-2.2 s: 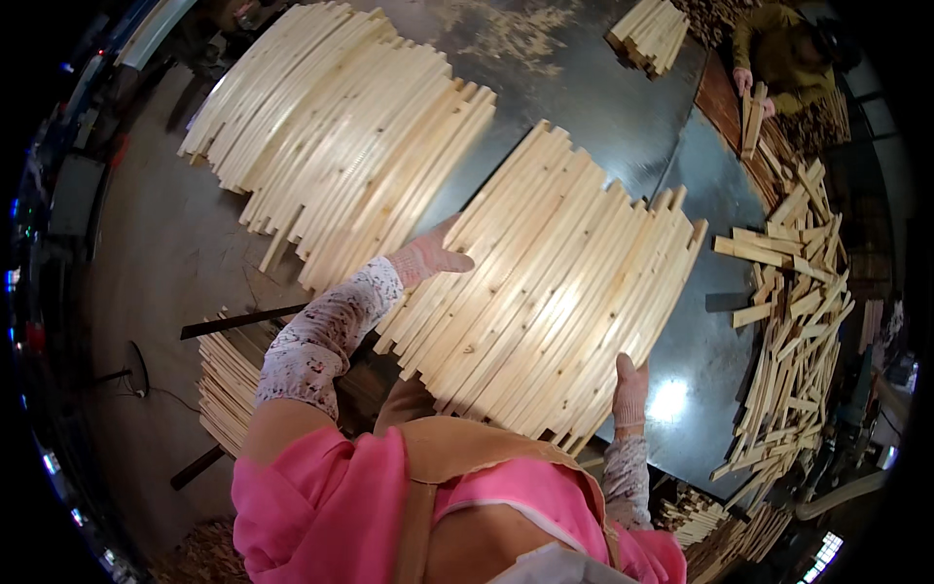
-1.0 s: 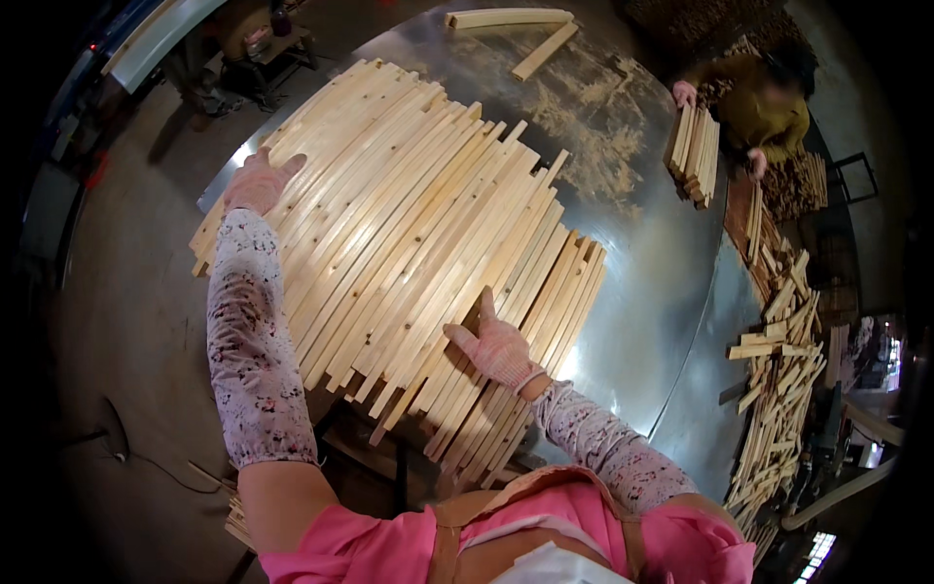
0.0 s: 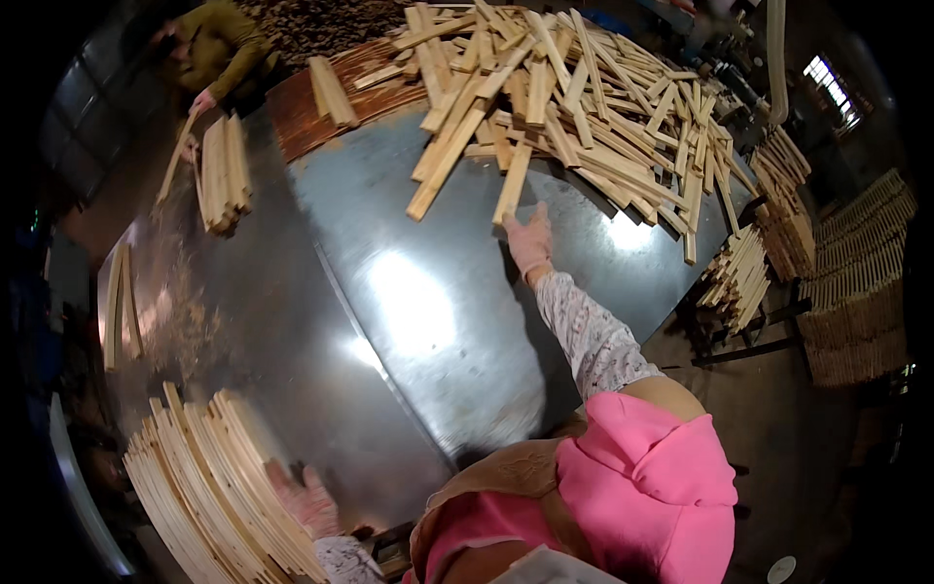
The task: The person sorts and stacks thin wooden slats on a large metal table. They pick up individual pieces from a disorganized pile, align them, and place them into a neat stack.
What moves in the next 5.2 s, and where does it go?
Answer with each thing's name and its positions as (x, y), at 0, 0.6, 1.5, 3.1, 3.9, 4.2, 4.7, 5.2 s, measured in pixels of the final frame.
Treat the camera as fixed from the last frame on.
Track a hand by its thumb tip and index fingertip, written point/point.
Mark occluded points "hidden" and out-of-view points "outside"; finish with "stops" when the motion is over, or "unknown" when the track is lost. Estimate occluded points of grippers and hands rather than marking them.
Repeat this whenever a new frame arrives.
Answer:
flat pale wooden slat: (512, 182) (537, 280) (526, 268) hidden hidden hidden hidden hidden
armful of loose wooden slats: (496, 88) (496, 88) (514, 110) (458, 292) (466, 240) stops
short pale wooden slat: hidden hidden hidden (322, 236) (322, 236) (337, 236) (286, 465) hidden
knotty wooden slat: hidden hidden hidden hidden (441, 306) (450, 290) (458, 301) (392, 408)
left hand: (300, 471)/(265, 464) (532, 279)/(526, 285) (462, 93)/(428, 89) (382, 353)/(389, 336) (459, 366)/(430, 358) (432, 446)/(414, 429) (334, 501)/(302, 500) (410, 397)/(399, 404)
right hand: (490, 219)/(507, 214) (567, 263)/(559, 257) (594, 105)/(606, 116) (499, 246)/(509, 246) (428, 279)/(421, 248) (362, 293)/(370, 275) (474, 354)/(495, 317) (470, 368)/(473, 354)

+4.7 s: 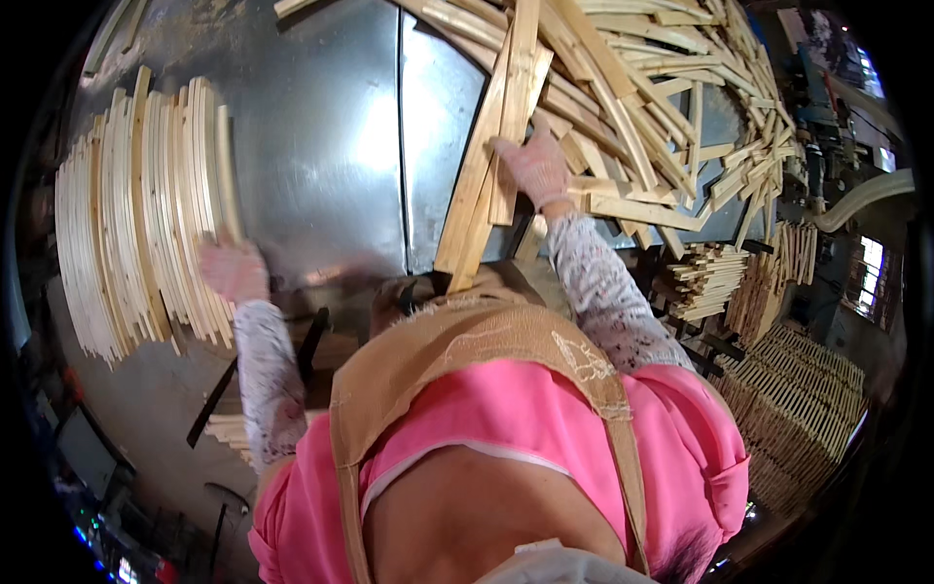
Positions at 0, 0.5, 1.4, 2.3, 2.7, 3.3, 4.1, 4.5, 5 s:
knotty wooden slat: (518, 88) (387, 147) (207, 214) hidden hidden hidden hidden hidden hidden
long wooden slat: (474, 168) (474, 168) (231, 222) hidden hidden hidden hidden hidden hidden
flat wooden slat: (299, 4) (299, 4) (299, 4) (270, 19) (103, 268) hidden hidden hidden hidden
narrow wooden slat: (504, 168) (507, 147) (499, 108) (499, 108) (499, 108) (352, 138) hidden hidden hidden
tan wooden slat: hidden hidden (555, 10) (555, 10) (555, 10) (555, 10) (532, 4) (509, 40) (487, 3)
left hand: (259, 236)/(224, 224) (417, 142)/(389, 152) (211, 239)/(196, 232) (311, 148)/(302, 133) (210, 236)/(226, 213) (204, 228)/(170, 210) (440, 142)/(425, 124) (517, 80)/(502, 76) (243, 275)/(210, 280)
right hand: (500, 142)/(535, 127) (494, 148)/(500, 141) (231, 243)/(249, 216) (335, 75)/(336, 79) (292, 141)/(285, 107) (344, 194)/(361, 197) (595, 62)/(606, 53) (540, 123)/(538, 120) (466, 66)/(486, 36)

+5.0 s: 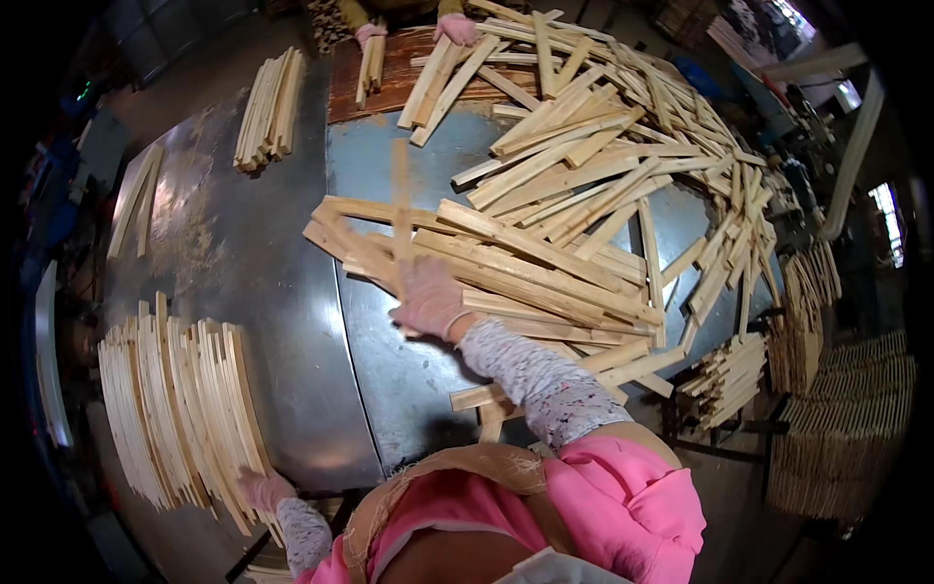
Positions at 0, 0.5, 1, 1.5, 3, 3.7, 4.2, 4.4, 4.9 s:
tan wooden slat: (403, 234) (322, 288) stops
bunch of loose wooden slats: (562, 175) (562, 175) (540, 163) (563, 192) (575, 196) stops
small bunch of pale wooden slats: hidden hidden hidden hidden (597, 55) (604, 95) (591, 180) (589, 92) (593, 99)
left hand: (266, 469)/(240, 468) (390, 359)/(368, 334) (441, 346)/(410, 326) (441, 346)/(409, 324) (443, 344)/(413, 320) (443, 339)/(416, 319) (445, 336)/(416, 315) (444, 340)/(414, 319) (551, 184)/(528, 152)
right hand: (396, 308)/(409, 271) (447, 251)/(447, 232) (500, 118)/(508, 113) (552, 150)/(557, 154) (625, 93)/(630, 79) (661, 150)/(655, 118) (667, 226)/(658, 197) (601, 153)/(612, 140) (587, 133)/(588, 128)

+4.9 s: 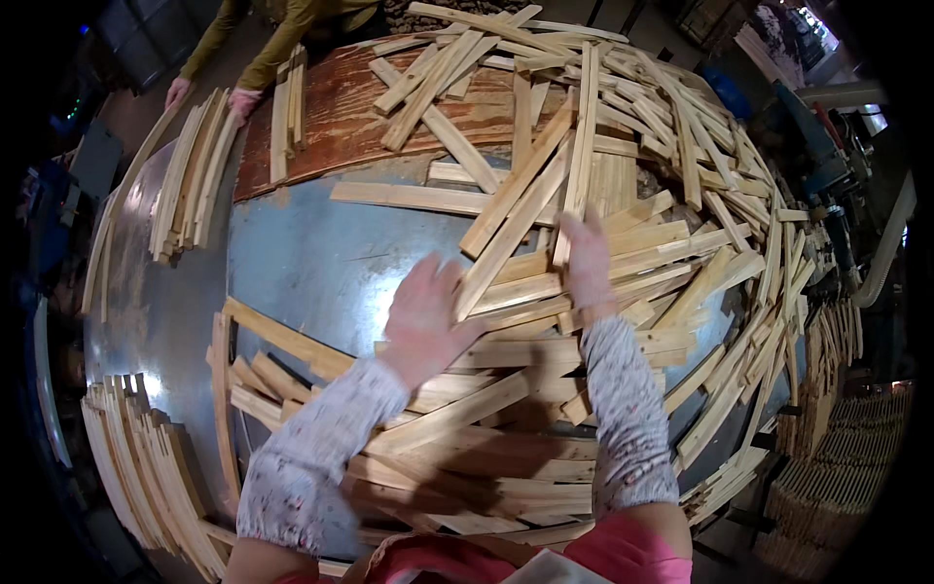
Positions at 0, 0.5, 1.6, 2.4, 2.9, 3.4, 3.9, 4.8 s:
long thin wooden slat: (270, 546) (270, 546) (270, 546) (275, 551) (271, 497) (254, 484) (240, 496) (253, 499)
small bunch of pale wooden slats: (579, 153) (582, 198) (219, 470) (234, 502) (200, 496) (228, 493) (219, 495) (234, 497)
broad pale wooden slat: (511, 231) (453, 183) (237, 513) (225, 506) (191, 505) hidden hidden hidden
left hand: (480, 325)/(450, 267) (441, 251)/(424, 219) (245, 520)/(248, 509) (242, 527)/(232, 489) (226, 535)/(193, 503) (231, 514)/(231, 500) (191, 521)/(184, 515) (250, 556)/(226, 527)
right hand: (563, 215)/(570, 201) (553, 267)/(554, 247) (262, 522)/(265, 497) (254, 564)/(262, 535) (282, 539)/(283, 509) (255, 501)/(247, 488) (219, 513)/(237, 482) (222, 496)/(234, 465)

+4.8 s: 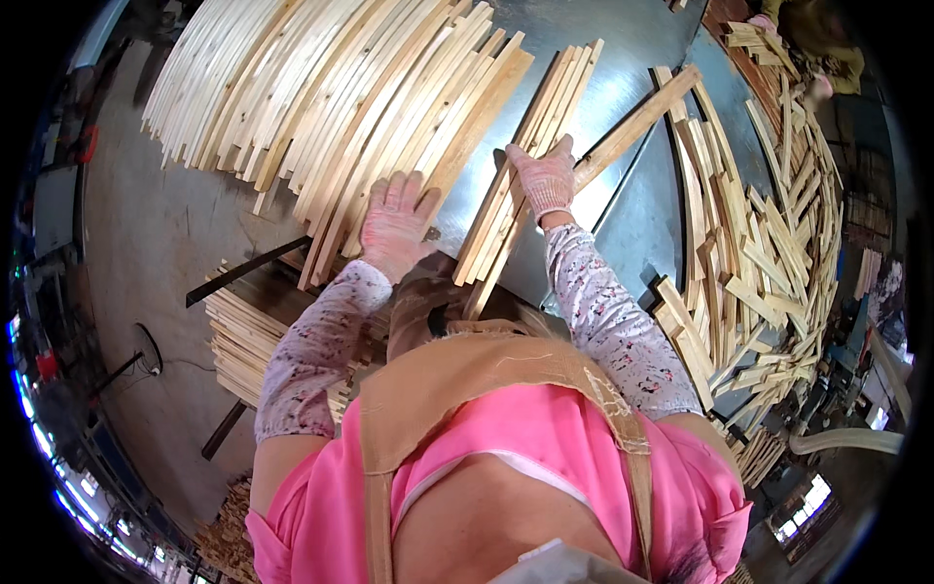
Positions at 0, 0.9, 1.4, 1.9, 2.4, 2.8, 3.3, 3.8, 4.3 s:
small bunch of pale wooden slats: (522, 164) (490, 104) (490, 104) hidden hidden hidden hidden hidden hidden
smooth wooden slat: (470, 139) (595, 57) (556, 53) (537, 48) (415, 157) hidden hidden hidden hidden
left hand: (442, 244)/(430, 187) (491, 159)/(491, 140) (448, 233)/(437, 192) (458, 186)/(443, 166) (406, 171)/(378, 149) (355, 194)/(335, 149) (355, 281)/(342, 273) (351, 281)/(333, 274) (339, 219)/(303, 170)
right hand: (512, 152)/(572, 140) (504, 163)/(510, 138) (539, 11)/(544, 2) (506, 46)/(538, 23) (493, 81)/(497, 37) (473, 145)/(513, 127) (474, 119)/(504, 119) (464, 137)/(504, 120) (584, 143)/(626, 134)

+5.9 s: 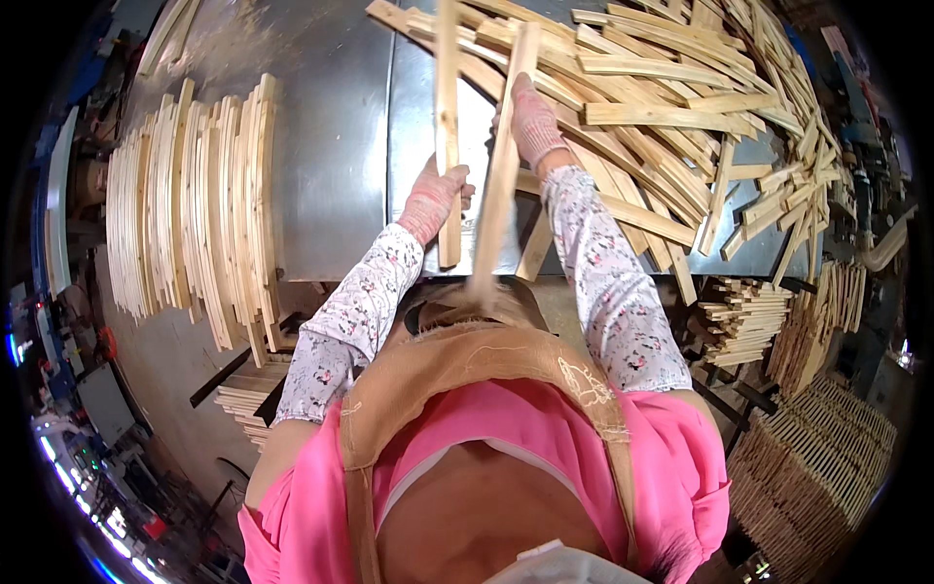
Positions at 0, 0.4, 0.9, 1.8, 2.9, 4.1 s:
pale wooden slat: (448, 131) (280, 189) hidden hidden hidden hidden
flat knotty wooden slat: (620, 209) (595, 201) (426, 153) (334, 173) hidden hidden
left hand: (475, 172)/(459, 155) (299, 261)/(271, 237) (418, 184)/(420, 188) (334, 245)/(321, 241) (229, 251)/(212, 238) (524, 217)/(514, 191)
right hand: (513, 75)/(497, 96) (563, 200)/(567, 166) (418, 124)/(429, 109) (358, 245)/(347, 239) (292, 239)/(309, 221) (616, 141)/(627, 96)

